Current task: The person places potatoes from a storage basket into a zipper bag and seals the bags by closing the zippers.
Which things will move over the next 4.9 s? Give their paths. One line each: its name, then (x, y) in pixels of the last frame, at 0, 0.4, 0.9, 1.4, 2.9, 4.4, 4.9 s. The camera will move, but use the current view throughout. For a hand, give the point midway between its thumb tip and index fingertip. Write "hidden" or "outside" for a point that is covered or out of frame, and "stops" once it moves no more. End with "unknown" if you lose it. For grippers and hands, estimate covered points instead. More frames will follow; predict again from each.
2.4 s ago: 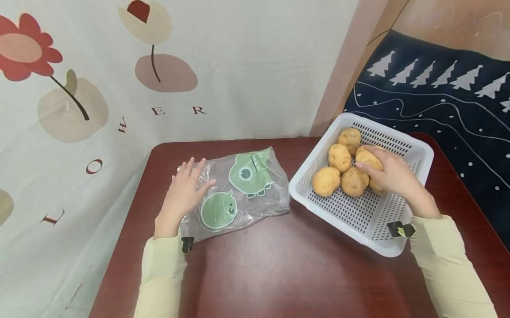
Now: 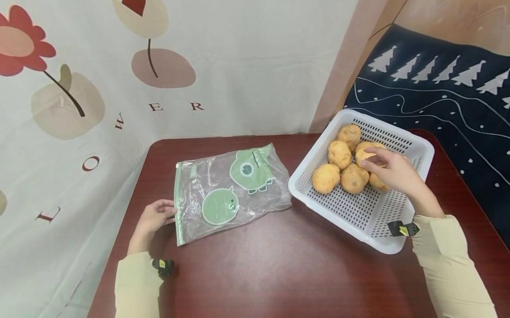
clear zipper bag with green prints: (233, 190) (234, 190) (236, 190) (238, 188) (251, 180) stops
left hand: (168, 208) (168, 203) (171, 205) (173, 206) (223, 177) (245, 174) (245, 174)
right hand: (358, 157) (357, 156) (356, 156) (355, 153) (268, 164) (250, 173) (250, 174)

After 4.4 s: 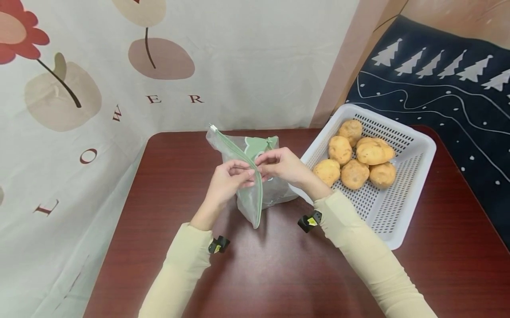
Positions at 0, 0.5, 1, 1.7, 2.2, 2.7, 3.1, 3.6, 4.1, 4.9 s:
clear zipper bag with green prints: (253, 177) (254, 177) (254, 175) (256, 166) (254, 163) (254, 164) (255, 163) (257, 161) stops
left hand: (245, 170) (244, 169) (243, 169) (220, 167) (204, 169) (198, 170) (203, 169) (213, 162) (223, 161) (222, 164)
right hand: (249, 168) (249, 169) (252, 168) (270, 157) (281, 150) (291, 146) (290, 148) (283, 147) stops

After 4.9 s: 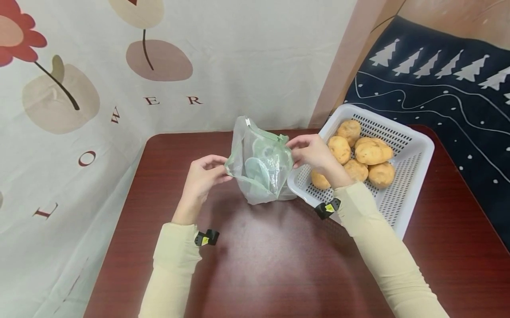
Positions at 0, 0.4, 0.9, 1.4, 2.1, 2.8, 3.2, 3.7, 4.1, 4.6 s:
left hand: (221, 165) (206, 169) (200, 174) (198, 176) (212, 167) (218, 164) stops
right hand: (282, 151) (292, 148) (292, 149) (291, 147) (289, 148) (301, 135) (320, 127) (350, 127) (372, 130) (382, 138)

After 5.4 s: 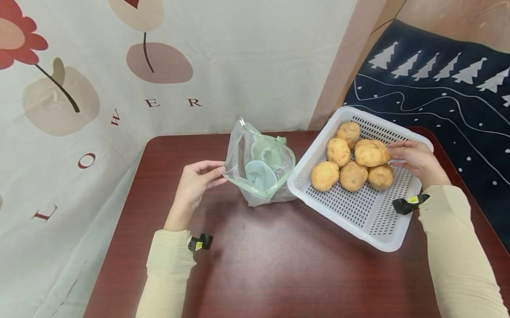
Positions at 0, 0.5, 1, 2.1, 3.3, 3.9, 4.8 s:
long yellow potato: (370, 155) (369, 155) (368, 155) (362, 140) (311, 133) (288, 153) (272, 166)
left hand: (217, 167) (218, 168) (219, 168) (222, 168) (227, 164) (231, 163) (235, 166)
right hand: (379, 148) (376, 150) (375, 151) (371, 133) (318, 123) (294, 143) (277, 146)

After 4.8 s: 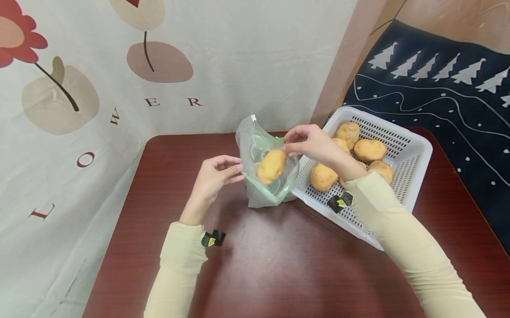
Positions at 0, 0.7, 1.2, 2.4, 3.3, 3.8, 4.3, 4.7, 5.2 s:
long yellow potato: (272, 166) (260, 185) stops
right hand: (277, 145) (290, 137) (303, 132) (333, 138) (330, 156) (329, 159) (329, 161) (329, 163) (327, 167)

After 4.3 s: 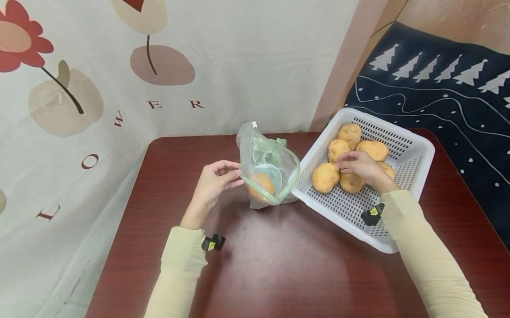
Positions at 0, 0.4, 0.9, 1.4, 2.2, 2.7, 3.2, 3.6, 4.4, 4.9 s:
round yellow potato: (326, 178) (324, 180) (322, 182) (322, 184) (319, 187) (319, 187) (318, 187) (319, 187) (326, 178) (333, 163)
right hand: (331, 162) (330, 165) (329, 168) (327, 171) (322, 175) (320, 177) (319, 178) (319, 178) (328, 168) (338, 151)

